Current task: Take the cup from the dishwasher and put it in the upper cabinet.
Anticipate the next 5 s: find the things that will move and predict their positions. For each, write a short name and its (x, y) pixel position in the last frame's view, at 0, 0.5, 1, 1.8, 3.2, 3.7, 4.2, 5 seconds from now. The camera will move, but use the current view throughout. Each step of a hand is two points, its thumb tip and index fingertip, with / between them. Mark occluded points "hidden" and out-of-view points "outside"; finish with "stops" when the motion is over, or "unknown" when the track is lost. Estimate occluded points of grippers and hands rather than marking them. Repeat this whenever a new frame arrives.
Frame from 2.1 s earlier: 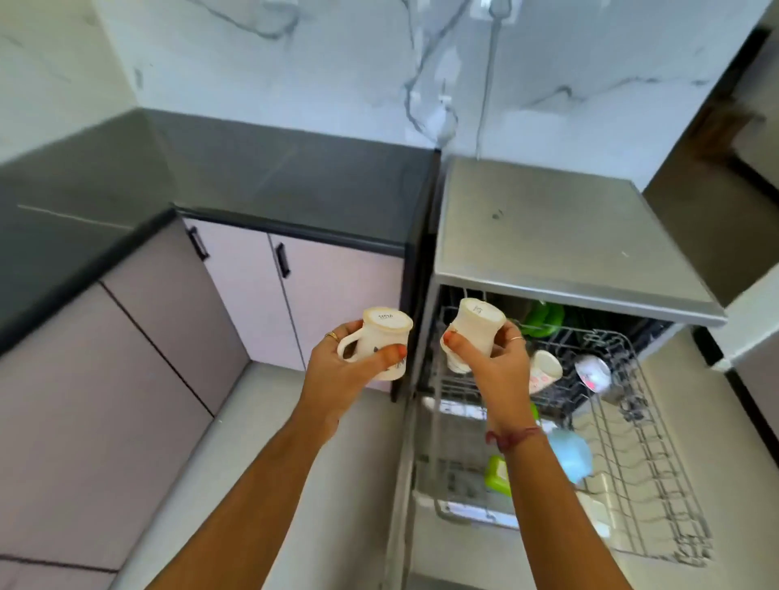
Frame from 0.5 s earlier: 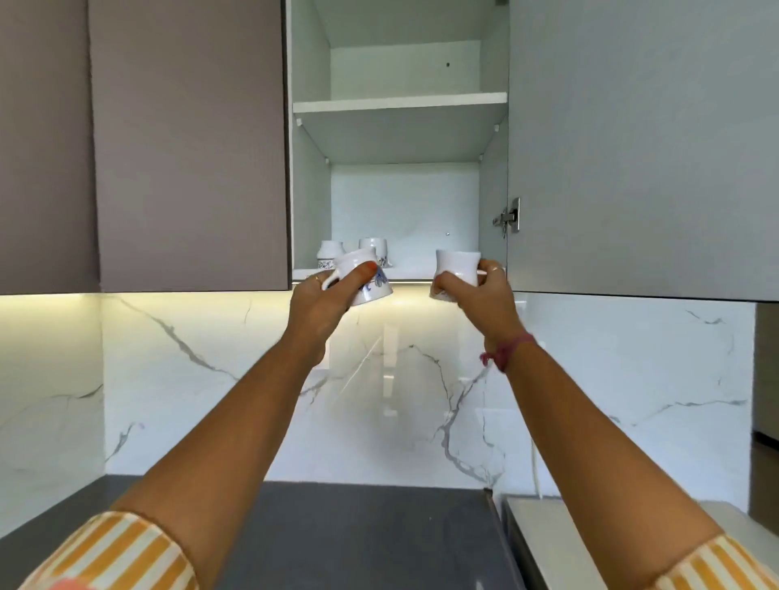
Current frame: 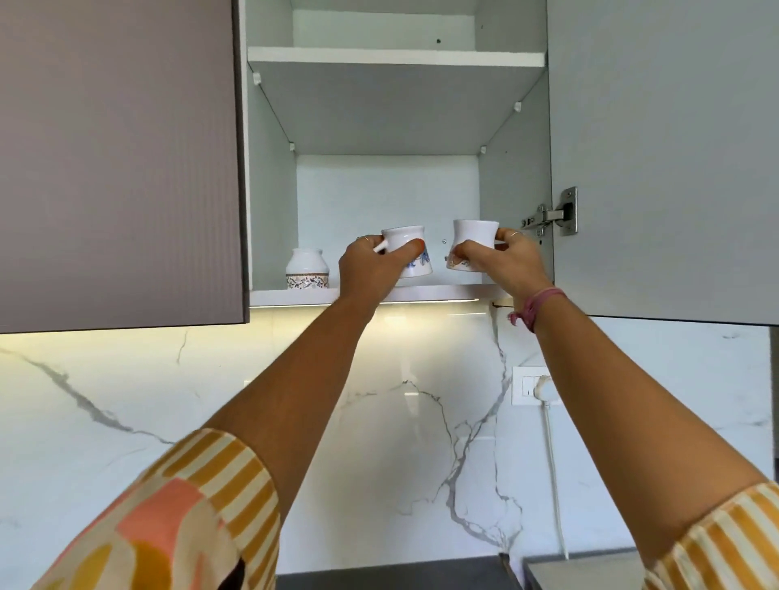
white cup with blue flowers: (407, 251) (433, 261) (436, 265) (448, 263) stops
white flared cup with orange motif: (472, 244) (482, 257) stops
left hand: (419, 241)/(407, 251) (440, 255)/(419, 266) (443, 254)/(426, 265) (442, 250)/(421, 228) unknown
right hand: (458, 247)/(471, 241) (470, 262)/(482, 267) (478, 264)/(490, 269) (498, 258)/(510, 239) unknown

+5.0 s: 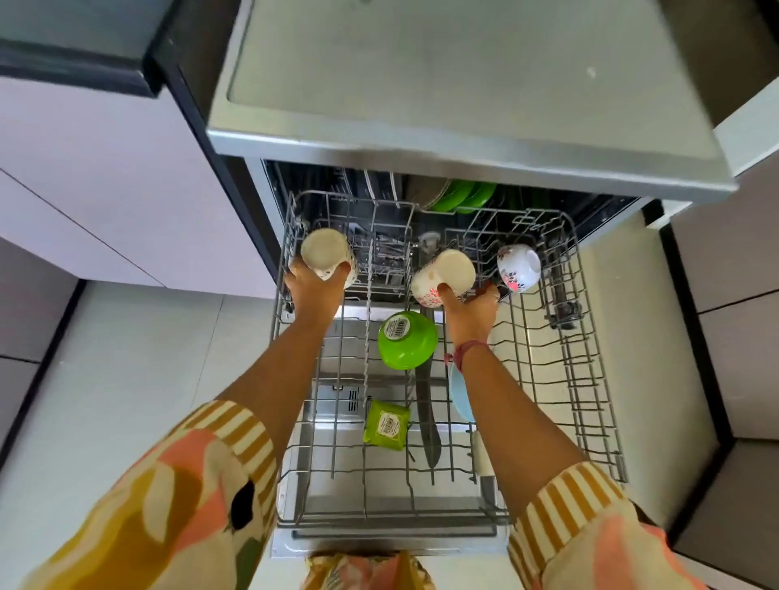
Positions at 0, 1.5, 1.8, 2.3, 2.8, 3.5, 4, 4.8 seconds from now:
cream mug with black geometric pattern: (327, 257) (281, 291) outside hidden hidden hidden hidden hidden
cream mug with red flowers: (442, 277) (530, 323) hidden hidden hidden hidden hidden hidden
left hand: (351, 267)/(308, 260) (309, 341)/(204, 230) unknown
right hand: (438, 287)/(474, 282) (481, 314)/(570, 261) unknown

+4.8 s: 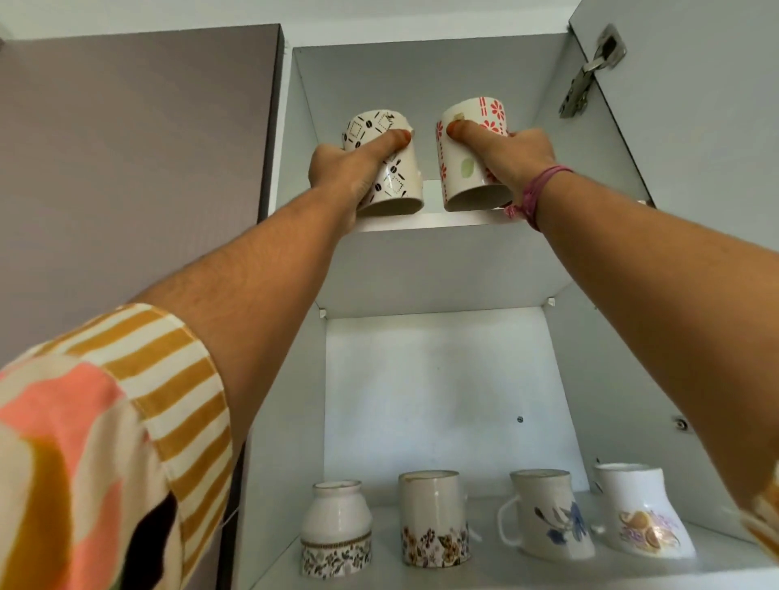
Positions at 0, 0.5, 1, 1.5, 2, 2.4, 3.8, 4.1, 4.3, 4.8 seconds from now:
cream mug with black geometric pattern: (383, 164) (391, 185) stops
cream mug with red flowers: (473, 156) (462, 177) (463, 183) (456, 188) stops
brown cabinet door with taped drawing: (700, 116) (700, 116) (700, 116) (700, 116) (700, 116) (700, 116) (700, 116) (700, 116) outside outside
left hand: (414, 128)/(375, 148) (421, 170)/(391, 179) (415, 177)/(393, 191) (413, 178)/(384, 199) (393, 158)/(355, 167) (422, 234)/(381, 196) unknown
right hand: (450, 114)/(476, 139) (439, 154)/(472, 169) (439, 171)/(472, 183) (435, 181)/(475, 192) (450, 175)/(493, 148) (508, 252)/(542, 205) unknown

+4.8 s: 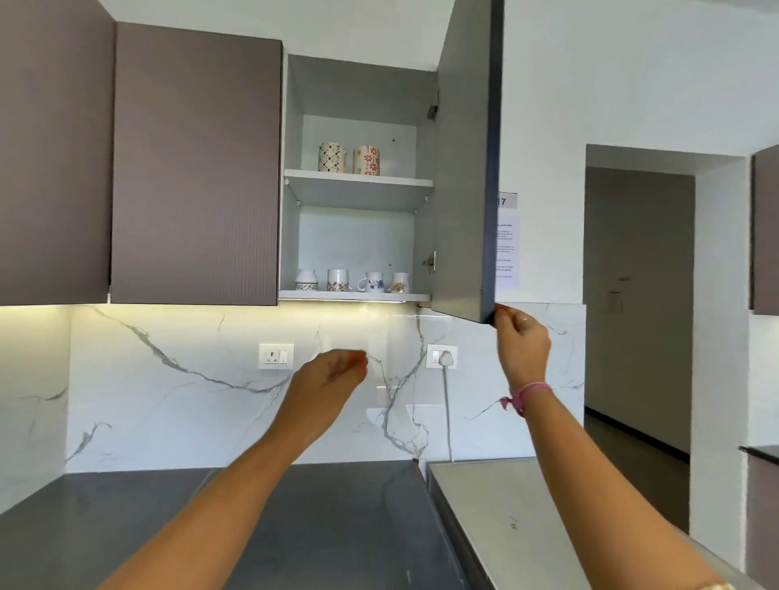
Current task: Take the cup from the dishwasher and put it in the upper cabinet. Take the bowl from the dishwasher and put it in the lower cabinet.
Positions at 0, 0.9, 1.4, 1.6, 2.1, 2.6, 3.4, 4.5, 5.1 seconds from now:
brown cabinet door with taped drawing: (466, 164) (374, 184) (365, 195) (363, 204) (364, 206) (360, 215) (351, 228) (351, 228) hidden
left hand: (360, 362)/(366, 350) (323, 346)/(312, 308) (293, 330)/(284, 310) (290, 324)/(282, 310) (290, 320)/(283, 308) (290, 323)/(284, 309) (302, 346)/(294, 323) outside outside
right hand: (500, 315)/(487, 321) (363, 315)/(366, 294) (351, 308)/(359, 292) (347, 310)/(356, 292) (344, 311)/(353, 292) (344, 314)/(353, 294) (354, 344)/(364, 327) outside outside

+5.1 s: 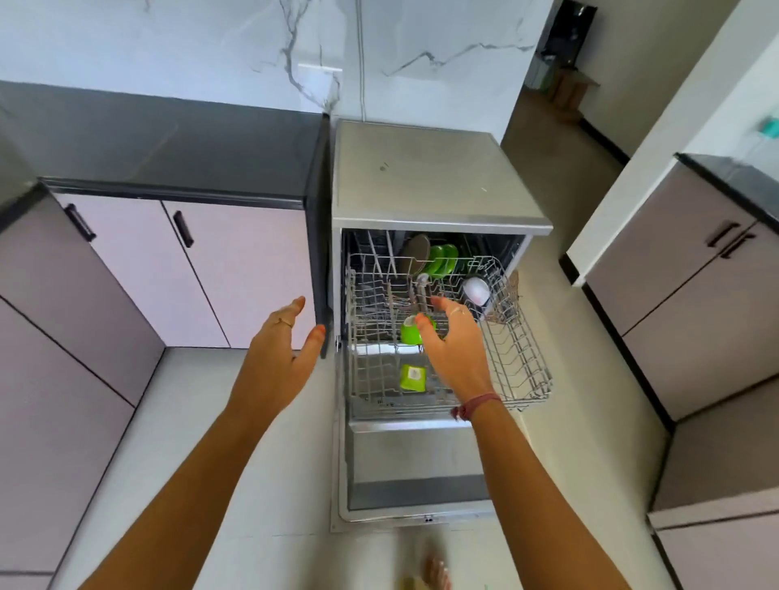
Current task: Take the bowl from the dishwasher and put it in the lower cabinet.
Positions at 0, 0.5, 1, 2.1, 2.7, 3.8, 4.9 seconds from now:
light blue bowl: (465, 347) (465, 347) (466, 345) (427, 336) (402, 354) (430, 343) hidden
left hand: (322, 326)/(303, 294) (450, 321)/(427, 303) (447, 314)/(433, 304) (428, 311)/(428, 318) (395, 321)/(399, 331) (423, 297)/(428, 294) (422, 312)/(424, 309)
right hand: (423, 316)/(433, 299) (508, 335)/(510, 326) (481, 347)/(486, 336) (449, 309)/(437, 316) (422, 323)/(422, 328) (460, 291)/(455, 287) (475, 280)/(481, 269)

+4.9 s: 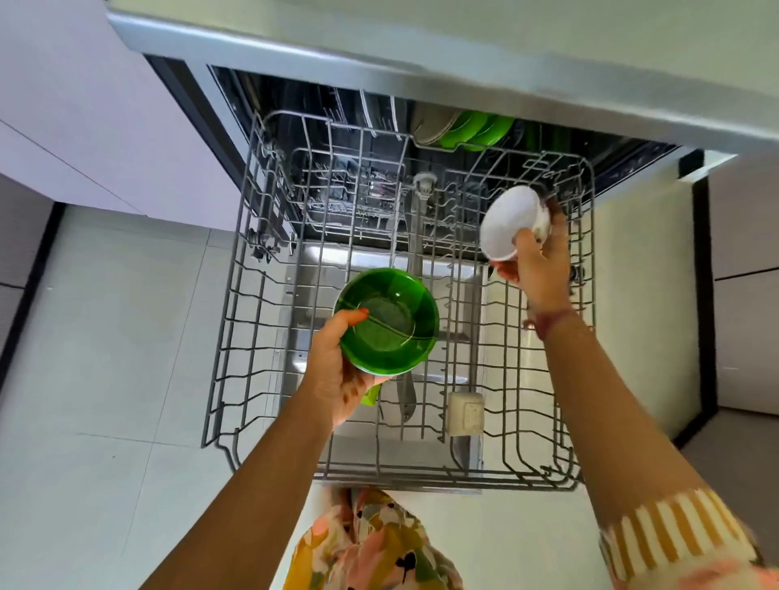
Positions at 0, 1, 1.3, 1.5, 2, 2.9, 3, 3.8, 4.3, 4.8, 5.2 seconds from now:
round green bowl: (386, 321) (329, 382) (307, 394) (309, 407) (338, 415) (365, 424) (362, 428) (372, 444) (377, 491) outside outside
white bowl with pink flowers: (514, 223) (321, 341) (299, 351) (302, 364) (332, 376) (375, 389) (372, 393) (376, 419) (387, 486) outside outside
small square green bowl: (371, 394) (371, 394) (371, 394) (344, 403) (438, 356) (380, 392) (378, 396) (380, 429) (437, 494) outside outside
small square cream bowl: (465, 414) (465, 414) (465, 414) (465, 414) (465, 414) (465, 414) (458, 416) (445, 407) (390, 494) outside outside
left hand: (372, 318)/(382, 304) (252, 316)/(315, 311) (233, 330)/(294, 324) (234, 342)/(294, 334) (267, 348)/(327, 343) (328, 361)/(378, 358) (328, 366)/(376, 360) (330, 384)/(389, 381) (330, 446)/(403, 453) outside outside
right hand: (520, 236)/(545, 203) (401, 341)/(404, 324) (351, 412)/(350, 366) (348, 406)/(355, 369) (453, 354)/(448, 343) (460, 433)/(473, 386) (452, 444)/(457, 386) (426, 484)/(480, 384) outside/(394, 443) outside outside

